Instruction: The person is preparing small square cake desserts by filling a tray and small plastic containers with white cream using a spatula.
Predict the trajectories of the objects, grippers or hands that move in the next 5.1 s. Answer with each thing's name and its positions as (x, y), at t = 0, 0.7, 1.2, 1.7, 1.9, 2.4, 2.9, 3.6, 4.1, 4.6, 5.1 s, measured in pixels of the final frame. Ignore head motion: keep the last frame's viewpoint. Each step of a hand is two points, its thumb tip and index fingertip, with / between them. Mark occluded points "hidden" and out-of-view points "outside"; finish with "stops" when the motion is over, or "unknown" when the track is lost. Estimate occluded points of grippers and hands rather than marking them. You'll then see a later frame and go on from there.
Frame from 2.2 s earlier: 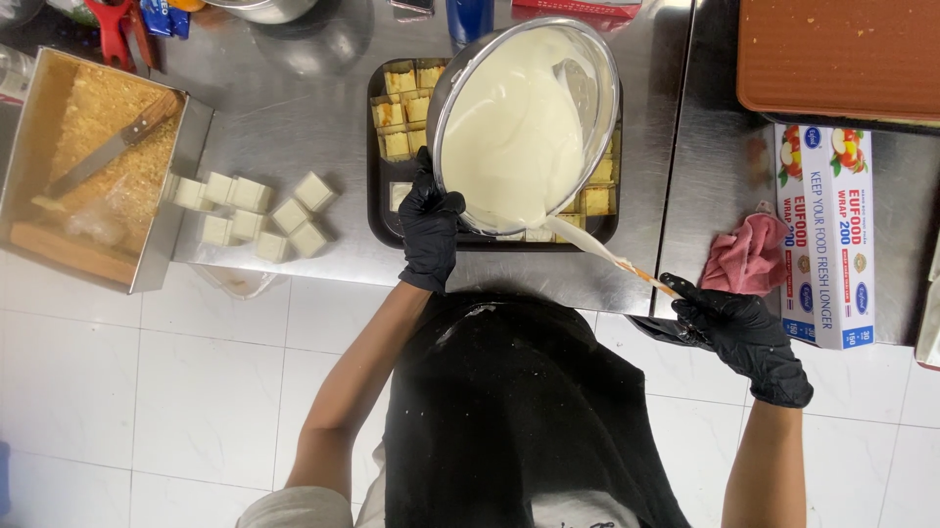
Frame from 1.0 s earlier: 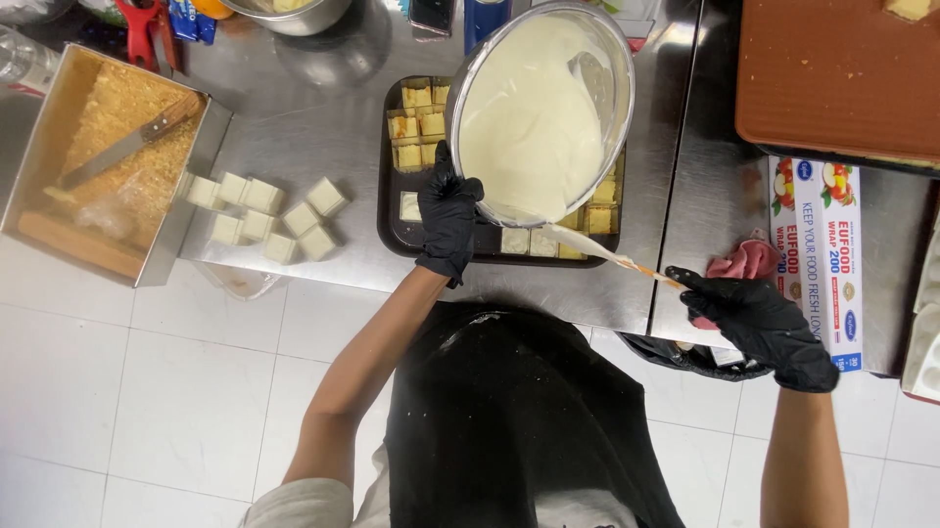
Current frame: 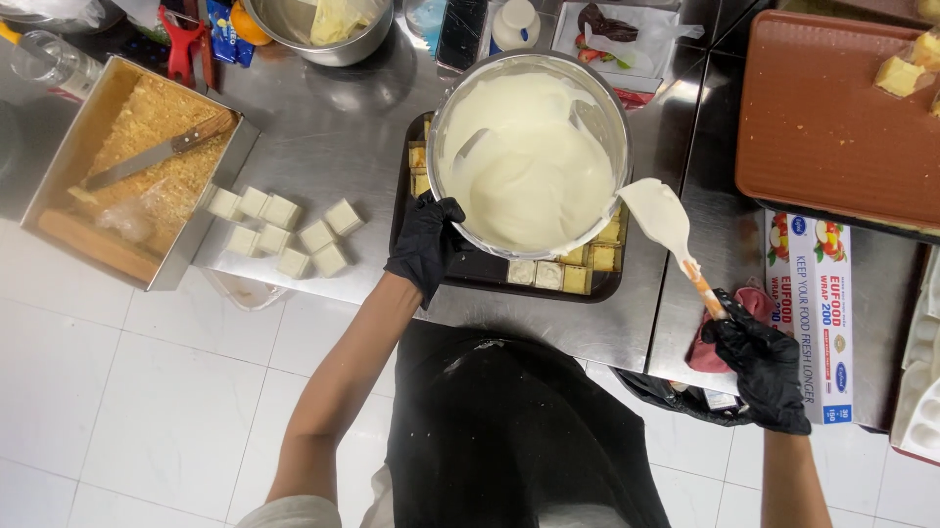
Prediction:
steel mixing bowl of cream: (529, 154) (528, 157) (515, 153) (509, 160) (497, 170) (316, 125) stops
white spatula with orange handle: (686, 261) (580, 256) (659, 307) (612, 295) (597, 231) (352, 137) stops
small square cup of cream: (416, 228) (416, 228) (416, 228) (416, 228) (416, 228) (416, 228) (416, 228) (447, 234) (382, 279) stops
left hand: (457, 210)/(460, 193) (478, 216)/(474, 203) (464, 211)/(461, 204) (462, 223)/(460, 219) (452, 230)/(449, 223) (308, 189)/(310, 188) (304, 204)/(309, 202) (461, 256)/(443, 221) (414, 287)/(376, 279) stops
right hand: (724, 334)/(719, 315) (617, 332)/(609, 310) (744, 377)/(740, 356) (730, 342)/(714, 332) (724, 281)/(713, 279) (606, 223)/(593, 270) (601, 378)/(597, 385) (569, 334)/(551, 330) (576, 329)/(558, 310) (580, 336)/(566, 316) (568, 331)/(559, 315)

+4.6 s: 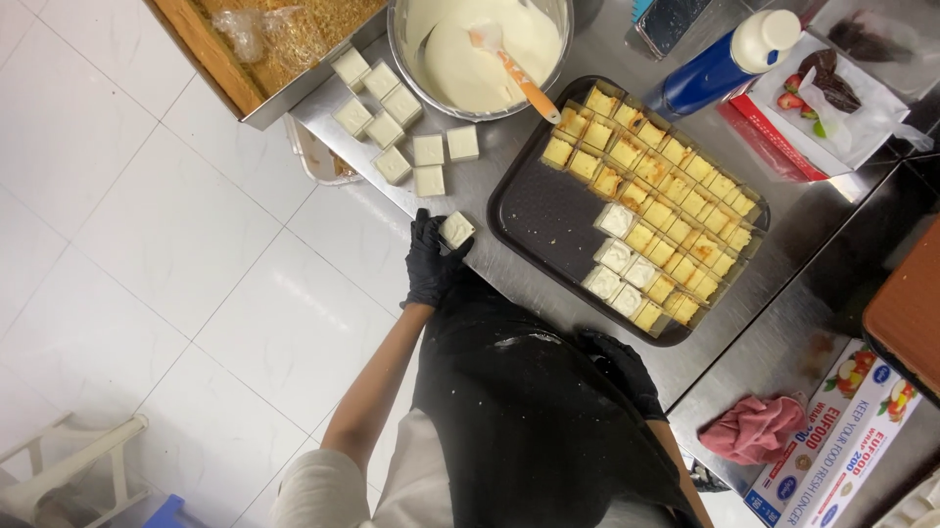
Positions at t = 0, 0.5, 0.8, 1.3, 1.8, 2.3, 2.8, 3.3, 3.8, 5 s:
small square cup of cream: (457, 229) (453, 227) (455, 220) (452, 219) (450, 217) (450, 216) (465, 165) stops
small square cup of cream: (615, 220) (615, 220) (615, 220) (615, 220) (615, 220) (615, 220) (615, 220) (601, 220) (549, 204) (552, 198)
left hand: (469, 241)/(442, 218) (466, 237)/(437, 215) (465, 239)/(440, 211) (470, 235)/(440, 210) (464, 231)/(433, 205) (462, 236)/(435, 211) (477, 207)/(478, 204) (587, 236)/(589, 201) (538, 225)/(534, 188) (552, 224)/(540, 181)
right hand: (586, 358)/(583, 333) (580, 349)/(578, 330) (578, 346)/(576, 328) (581, 343)/(568, 336) (577, 345)/(576, 327) (573, 349)/(573, 329) (574, 349)/(572, 329) (564, 345)/(566, 328) stops

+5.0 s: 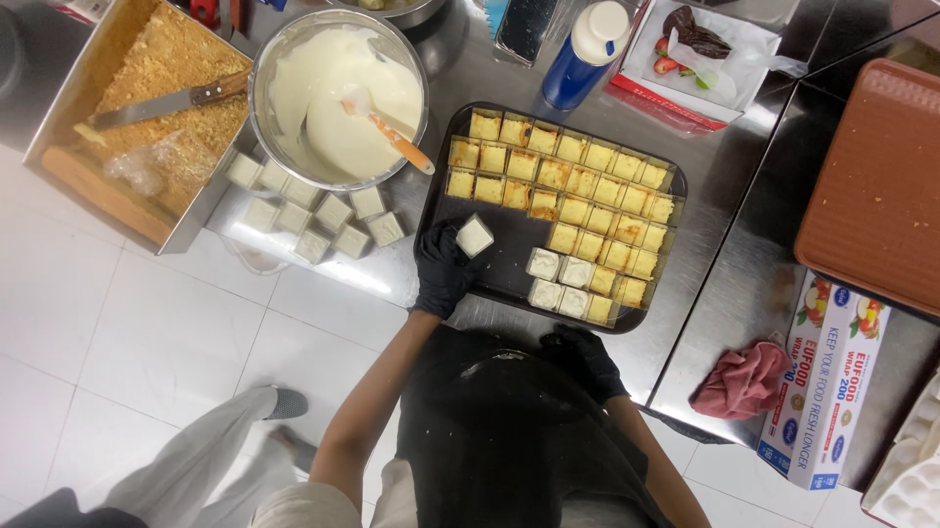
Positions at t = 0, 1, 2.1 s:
small square cup of cream: (473, 236) (483, 236) (420, 267)
left hand: (489, 253)/(462, 220) (487, 254)/(462, 227) (444, 278)/(409, 254)

